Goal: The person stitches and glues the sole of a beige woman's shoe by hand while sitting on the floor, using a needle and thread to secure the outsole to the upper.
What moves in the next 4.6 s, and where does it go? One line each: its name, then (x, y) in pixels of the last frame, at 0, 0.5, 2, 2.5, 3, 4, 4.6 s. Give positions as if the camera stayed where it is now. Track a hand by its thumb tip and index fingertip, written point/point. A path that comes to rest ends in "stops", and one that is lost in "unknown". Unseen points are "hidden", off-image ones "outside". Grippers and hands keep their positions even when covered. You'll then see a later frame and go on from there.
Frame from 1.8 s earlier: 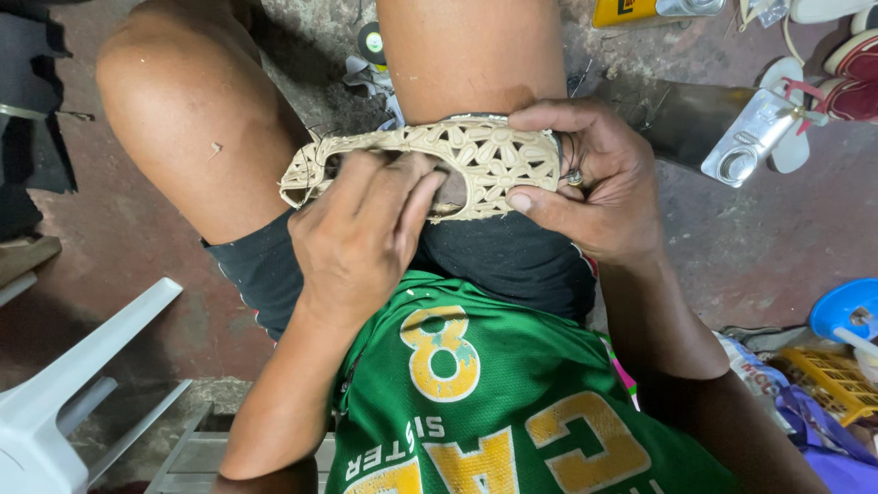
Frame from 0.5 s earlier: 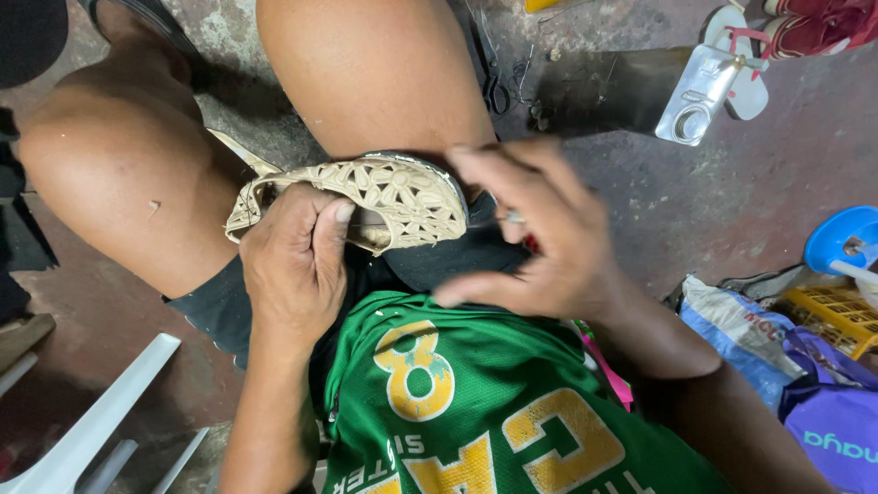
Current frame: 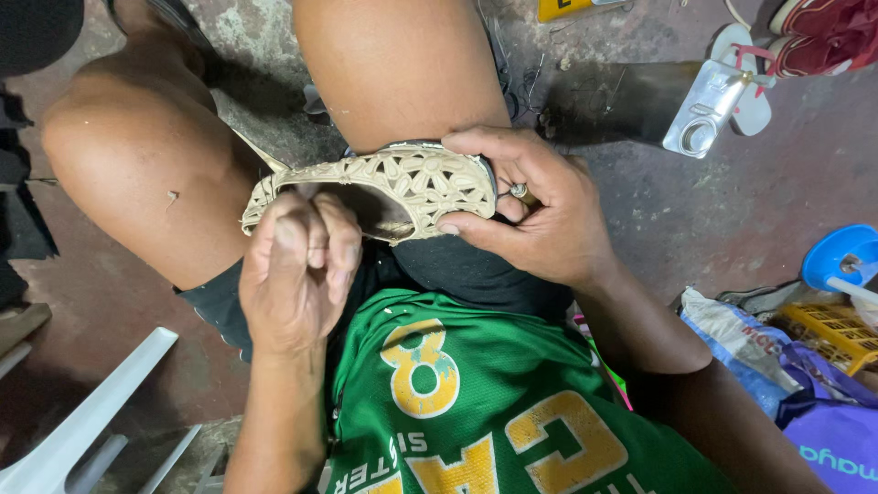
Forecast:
beige cut-out woman's shoe: (377, 189) (378, 190) (356, 207) (344, 207) (364, 159) (337, 154) (361, 162)
wooden-handled stitching awl: (520, 192) (504, 195) (515, 217) (559, 170) (387, 225) (380, 221) (410, 226)
dark stitching thread: hidden (356, 232) (483, 183) (523, 170) (562, 157) (492, 150) (504, 145)
left hand: (298, 223)/(328, 251) (391, 221)/(360, 234) (390, 269)/(380, 214) (305, 258)/(352, 173) (297, 212)/(376, 129) (345, 221)/(361, 174) (365, 210)/(386, 174)
right hand: (444, 226)/(451, 145) (439, 230)/(442, 153) (564, 182)/(512, 220) (570, 181)/(554, 149) (418, 237)/(379, 204) (425, 229)/(367, 201) (429, 219)/(395, 205)

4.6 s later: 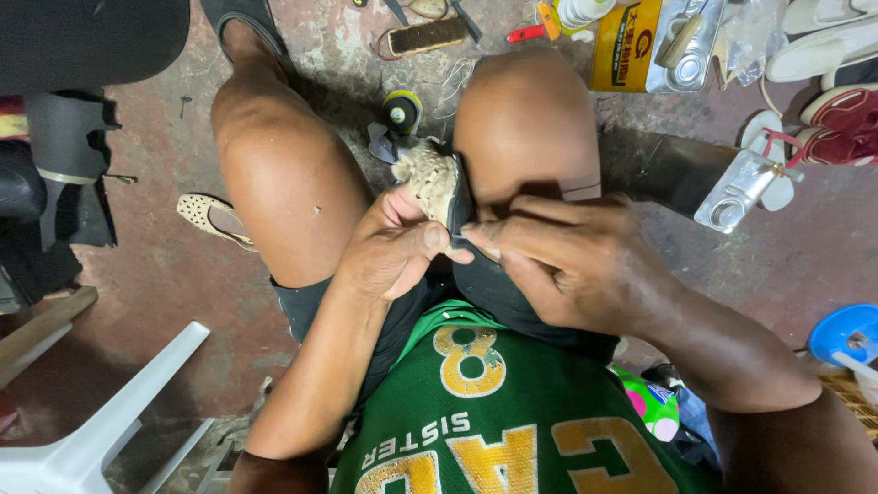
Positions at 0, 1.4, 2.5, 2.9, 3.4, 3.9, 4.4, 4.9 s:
beige cut-out woman's shoe: (436, 189) (419, 185) (424, 177) (421, 170) (462, 154) (428, 166) (413, 173) (409, 175)
wooden-handled stitching awl: (487, 251) (480, 226) (484, 218) (562, 211) (623, 189) (585, 184) (588, 205) (564, 214)
dark stitching thread: (579, 189) (479, 244) (525, 174) (510, 236) (554, 229) (529, 232) (514, 239) (510, 241)
left hand: (437, 232)/(455, 201) (467, 236)/(460, 207) (475, 225)/(465, 197) (441, 208)/(442, 195) (205, 275)/(181, 272) (434, 214)/(426, 203) (383, 191)/(401, 199) (441, 204)/(420, 232)
right hand: (502, 246)/(477, 232) (508, 235)/(487, 236) (508, 228)/(494, 216) (535, 206)/(527, 198) (594, 195)/(596, 193) (570, 193)/(560, 183) (562, 210)/(542, 197) (561, 215)/(538, 197)

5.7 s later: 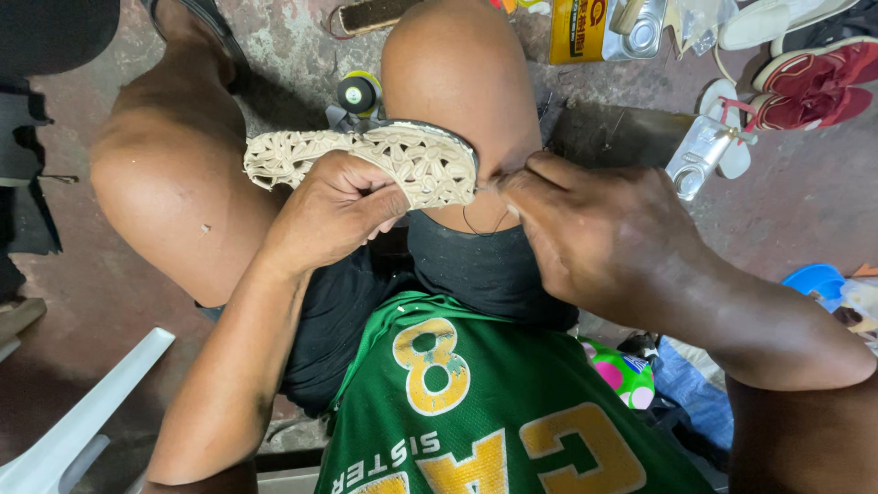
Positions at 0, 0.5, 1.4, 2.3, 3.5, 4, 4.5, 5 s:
beige cut-out woman's shoe: (370, 161) (366, 166) (358, 158) (368, 167) (505, 270) (451, 280) (363, 318) (351, 328)
wooden-handled stitching awl: (491, 185) (496, 192) (466, 185) (485, 192) hidden hidden hidden hidden
left hand: (409, 195)/(394, 220) (410, 195)/(396, 221) (404, 193)/(388, 226) (396, 193)/(396, 195) (502, 334)/(463, 246) (449, 342)/(410, 253) (351, 381)/(275, 309) (289, 326)/(282, 316)
right hand: (529, 212)/(502, 182) (524, 200)/(496, 180) (492, 204)/(478, 178) (472, 210)/(533, 194) (565, 288)/(606, 280) (505, 245)/(535, 263) (420, 278)/(470, 275) (402, 282)/(453, 275)

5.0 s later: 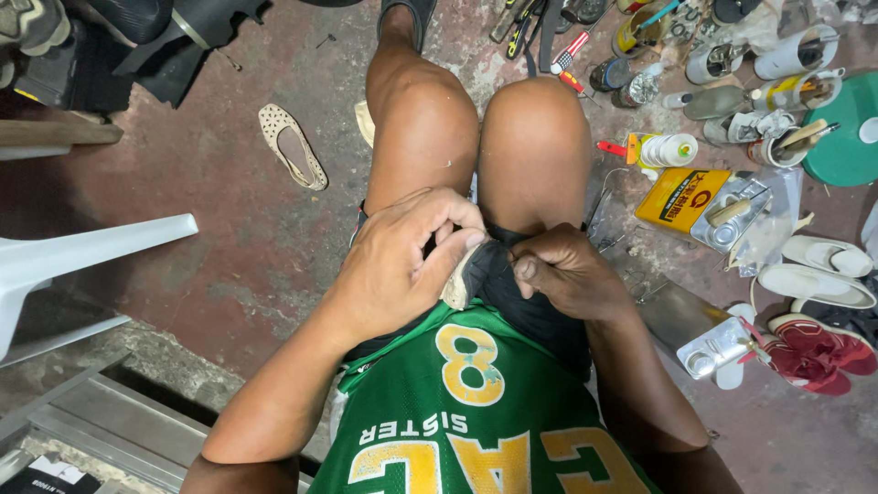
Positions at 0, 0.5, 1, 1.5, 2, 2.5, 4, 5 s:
beige cut-out woman's shoe: (473, 272) (476, 273) (468, 255) (481, 261) (478, 271) (462, 273) (499, 259) (508, 237)
wooden-handled stitching awl: hidden (528, 289) (541, 279) (509, 288) (529, 301) (653, 148) (561, 260) (581, 245)
dark stitching thread: hidden hidden (445, 224) (479, 273) (463, 271) (537, 200) (572, 245) (408, 270)
left hand: (480, 232)/(477, 223) (478, 241)/(485, 226) (421, 222)/(448, 185) (436, 222)/(457, 193) (495, 321)/(505, 210) (495, 338)/(482, 197) (484, 278)/(486, 269) (354, 268)/(317, 301)
right hand: (519, 264)/(533, 289) (496, 319)/(517, 303) (492, 290)/(493, 270) (505, 298)/(511, 295) (486, 308)/(496, 302) (638, 136)/(649, 132) (516, 286)/(524, 230) (543, 257)/(546, 219)

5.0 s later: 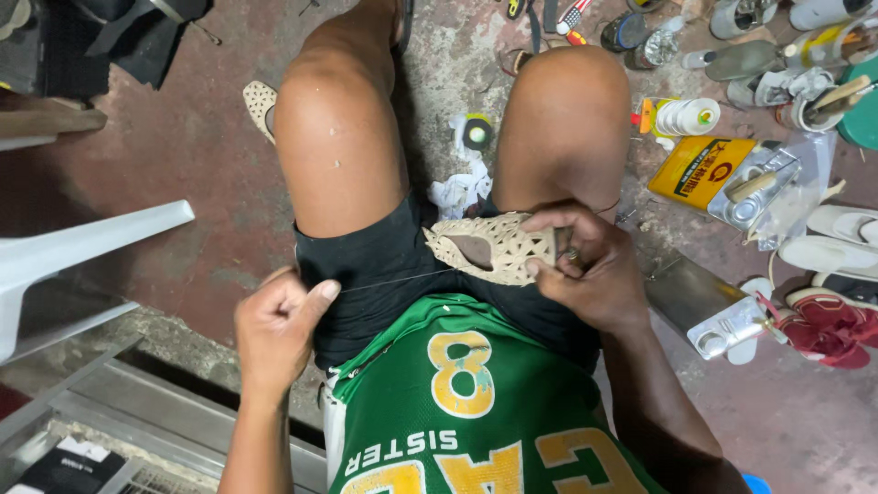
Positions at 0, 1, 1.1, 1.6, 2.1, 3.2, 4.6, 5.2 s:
beige cut-out woman's shoe: (494, 247) (503, 251) (507, 255) (505, 255) (510, 249) (512, 248) (488, 245) (488, 250)
wooden-handled stitching awl: (572, 255) (586, 248) (586, 255) (591, 252) (591, 250) (587, 251) (557, 241) (536, 247)
dark stitching thread: (391, 281) (478, 272) (469, 273) (469, 252) (486, 245) hidden (606, 226) (580, 215)
left hand: (333, 283)/(296, 319) (497, 279)/(490, 271) (484, 275)/(482, 270) (439, 265)/(438, 251) (476, 259)/(469, 252) (501, 253)/(494, 249) (460, 243)/(442, 263) (475, 263)/(476, 263)
right hand: (531, 267)/(534, 228) (547, 266)/(550, 223) (546, 266)/(547, 222) (555, 262)/(555, 218) (551, 262)/(554, 218) (547, 266)/(550, 222) (507, 260)/(508, 215) (501, 264)/(507, 227)

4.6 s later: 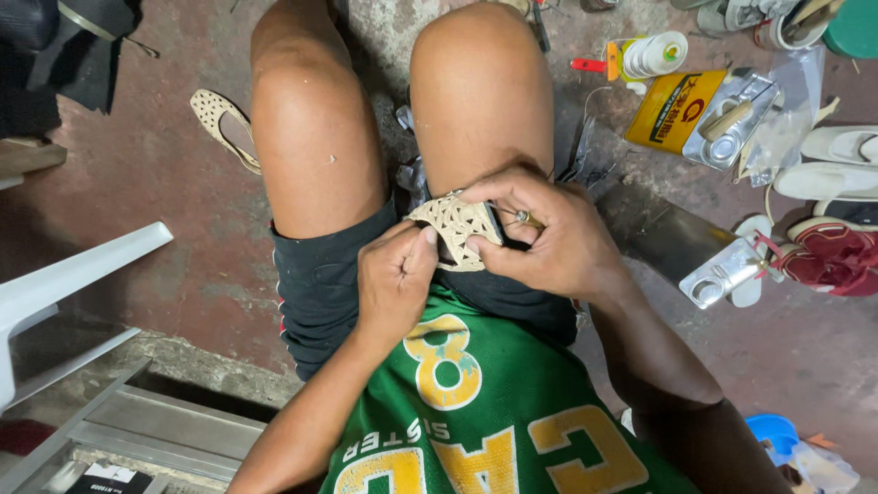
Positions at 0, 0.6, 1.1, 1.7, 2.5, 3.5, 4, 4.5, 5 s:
beige cut-out woman's shoe: (457, 231) (457, 236) (460, 246) (457, 234) (461, 222) (459, 204) (456, 207) (446, 200) (442, 200)
wooden-handled stitching awl: (523, 217) (503, 226) (513, 236) (569, 254) (454, 285) (496, 257) (518, 262) (489, 244) hidden
dark stitching thread: (576, 192) (548, 184) (541, 196) (639, 238) (640, 262) (577, 222) (544, 224) (526, 216) (518, 216)
left hand: (431, 232)/(418, 255) (449, 251)/(451, 250) (447, 256)/(428, 280) (427, 255)/(462, 227) (412, 272)/(475, 216) (468, 261)/(477, 227) (482, 261)/(481, 232) (477, 255)/(476, 225) (478, 249)/(475, 227)
right hand: (475, 244)/(468, 198) (469, 249)/(468, 211) (478, 255)/(477, 228) (568, 247)/(549, 236) (481, 301)/(456, 271) (529, 274)/(500, 251) (539, 287)/(503, 245) (531, 286)/(490, 240) (529, 284)/(491, 238)

